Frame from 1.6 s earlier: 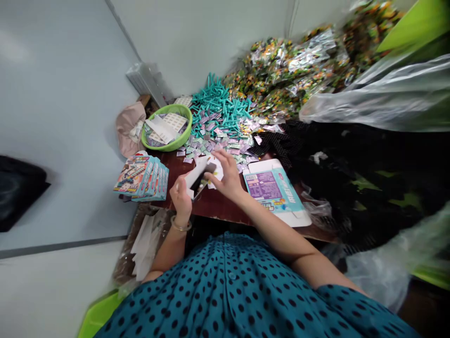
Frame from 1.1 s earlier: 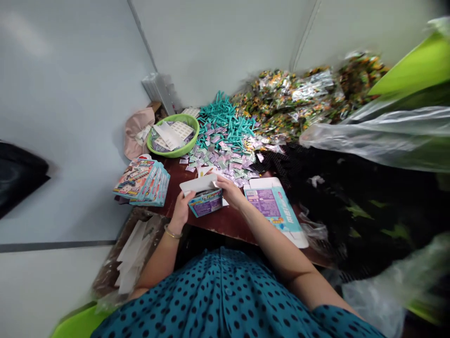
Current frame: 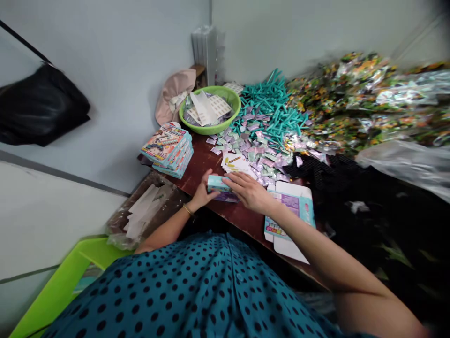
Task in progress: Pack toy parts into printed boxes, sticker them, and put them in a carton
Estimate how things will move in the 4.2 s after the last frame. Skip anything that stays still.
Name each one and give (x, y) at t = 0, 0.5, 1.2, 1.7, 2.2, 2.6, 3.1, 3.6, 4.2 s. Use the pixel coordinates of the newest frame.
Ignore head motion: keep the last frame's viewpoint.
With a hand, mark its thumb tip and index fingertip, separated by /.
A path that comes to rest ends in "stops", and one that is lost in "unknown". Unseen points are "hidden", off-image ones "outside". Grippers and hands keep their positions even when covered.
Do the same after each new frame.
teal printed toy box: (224, 189) (159, 121) (154, 136) stops
teal printed toy box: (290, 216) (290, 216) (289, 209) (317, 186) (270, 188) (235, 209) (224, 217) (228, 213) (227, 209)
left hand: (222, 191)/(217, 176) (175, 148)/(155, 126) (253, 184)/(254, 171) (280, 189)/(280, 183) (265, 182)/(248, 153) (225, 179)/(228, 180) (216, 187)/(222, 180) (213, 185)/(215, 179) (203, 179)/(209, 185)
right hand: (232, 190)/(221, 179) (250, 187)/(248, 177) (300, 215)/(319, 215) (344, 205)/(345, 194) (282, 202)/(278, 192) (258, 192)/(248, 195) (231, 188)/(224, 185) (231, 190)/(225, 188) (235, 197)/(231, 185)

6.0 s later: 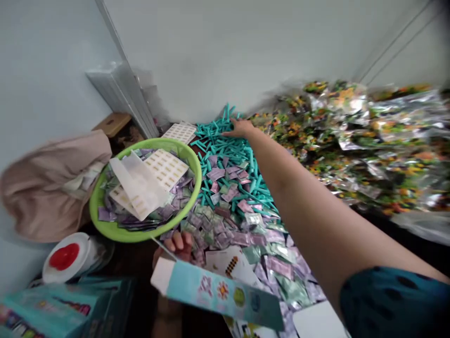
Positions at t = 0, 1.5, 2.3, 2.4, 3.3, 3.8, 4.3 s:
teal printed toy box: (218, 293) (215, 311) outside outside outside outside outside
left hand: (162, 252)/(173, 255) (160, 242)/(174, 254) unknown
right hand: (222, 136)/(230, 120) (234, 174)/(225, 161) outside outside outside outside outside

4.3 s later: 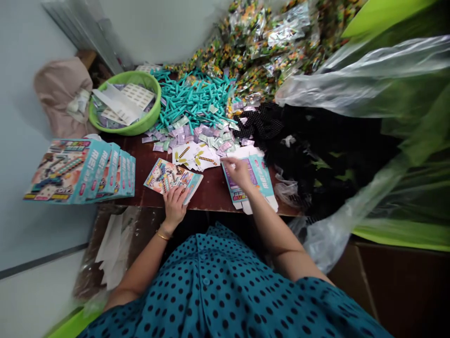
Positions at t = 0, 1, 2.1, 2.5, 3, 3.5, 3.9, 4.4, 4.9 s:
teal printed toy box: (172, 180) (175, 177) (167, 180) (161, 174) (166, 178) stops
white card with yellow print: hidden (209, 156) (203, 160) (190, 166) hidden hidden hidden hidden hidden
black plastic grid piece: hidden hidden hidden hidden hidden (195, 160) (189, 147) (193, 150) (170, 173)
clear bag of colorful toy parts: hidden hidden hidden hidden hidden hidden (232, 106) (202, 159) (164, 193)
small pastel sachet: (225, 161) (189, 170) hidden hidden hidden hidden hidden hidden hidden
left hand: (189, 199)/(189, 189) (194, 167)/(192, 167) (157, 193)/(162, 185) (148, 183)/(155, 179) (158, 187)/(163, 179) (192, 165)/(200, 161) (182, 142)/(192, 146) (193, 145)/(196, 147) (166, 189)/(168, 184)
right hand: (223, 161)/(217, 159) (232, 133)/(229, 136) (210, 167)/(206, 168) (203, 165)/(194, 166) (218, 140)/(217, 127) (218, 164)/(212, 159) (242, 94)/(238, 94) (207, 145)/(203, 143) (172, 130)/(170, 131)

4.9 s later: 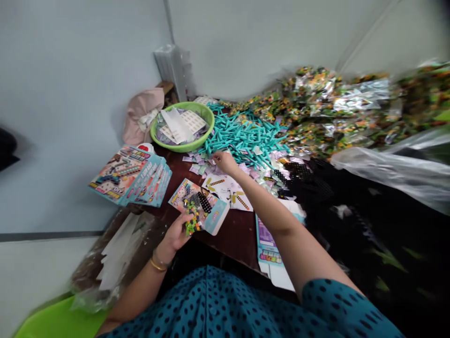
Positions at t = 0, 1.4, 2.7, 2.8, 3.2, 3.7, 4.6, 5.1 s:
black plastic grid piece: (202, 201) (216, 191) (190, 196) (193, 197) (215, 199) hidden hidden hidden
clear bag of colorful toy parts: (191, 219) (210, 201) (182, 213) (195, 219) (217, 216) (219, 211) (221, 203) hidden
teal T-shaped plastic tool: hidden hidden (197, 206) (190, 221) (207, 216) (244, 229) (244, 229) (240, 221)
teal T-shaped plastic tool: (210, 155) (228, 181) (240, 201) (240, 201) (240, 201) hidden hidden hidden
left hand: (194, 216)/(197, 210) (214, 199)/(212, 195) (184, 209)/(182, 203) (191, 208)/(190, 203) (208, 208)/(211, 204) (215, 227)/(217, 211) (213, 217)/(213, 204) (184, 205)/(186, 204)
right hand: (214, 159)/(211, 158) (241, 188)/(238, 185) (201, 199)/(195, 193) (198, 206)/(190, 201) (211, 226)/(224, 198) unknown

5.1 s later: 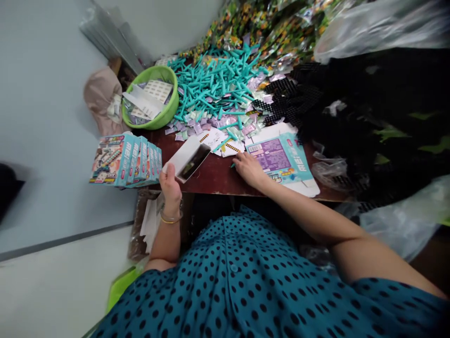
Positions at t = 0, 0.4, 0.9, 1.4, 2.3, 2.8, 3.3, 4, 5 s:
teal printed toy box: (190, 160) (187, 164) (186, 168) (188, 170) (193, 174) (149, 168) (101, 161) stops
teal printed toy box: (278, 160) (278, 160) (278, 160) (278, 160) (278, 160) (278, 160) (269, 160) (256, 162) (232, 173)
teal T-shaped plastic tool: (234, 164) (201, 156) hidden hidden hidden hidden hidden hidden hidden
left hand: (165, 164)/(171, 165) (170, 165)/(179, 167) (165, 165)/(173, 162) (186, 170)/(181, 160) (185, 182)/(183, 170) unknown
right hand: (237, 163)/(234, 164) (206, 157)/(198, 150) (185, 166)/(180, 163) (191, 155)/(183, 154) (197, 171)/(188, 166) (250, 183)/(265, 163) (259, 187)/(255, 173) (281, 157)/(307, 149) (241, 182)/(239, 168)

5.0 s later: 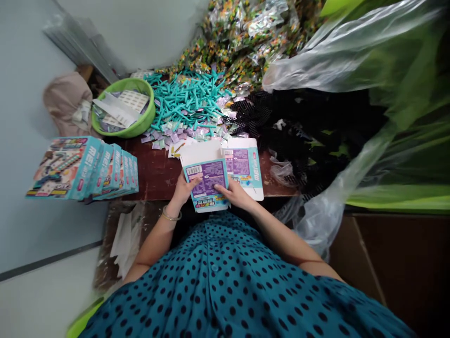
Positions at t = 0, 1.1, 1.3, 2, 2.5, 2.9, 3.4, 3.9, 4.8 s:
teal printed toy box: (207, 178) (185, 211) (182, 214) (168, 173) (168, 183) (146, 170) (143, 170) (142, 168) (152, 160)
white card with yellow print: hidden hidden hidden (177, 153) (180, 151) (159, 168) (142, 169) (137, 177) hidden
left hand: (202, 178)/(197, 170) (168, 191)/(174, 185) (168, 195)/(173, 196) (144, 192)/(140, 180) (186, 207)/(182, 188) (136, 180)/(145, 175) (136, 175)/(146, 171) (128, 174)/(139, 173) (147, 166)/(154, 166)
right hand: (214, 185)/(213, 174) (183, 190)/(177, 189) (185, 199)/(177, 194) (165, 183)/(157, 171) (184, 156)/(185, 158) (173, 161)/(167, 163) (154, 160)/(149, 162) (147, 172)/(147, 172) (160, 189)/(155, 180)

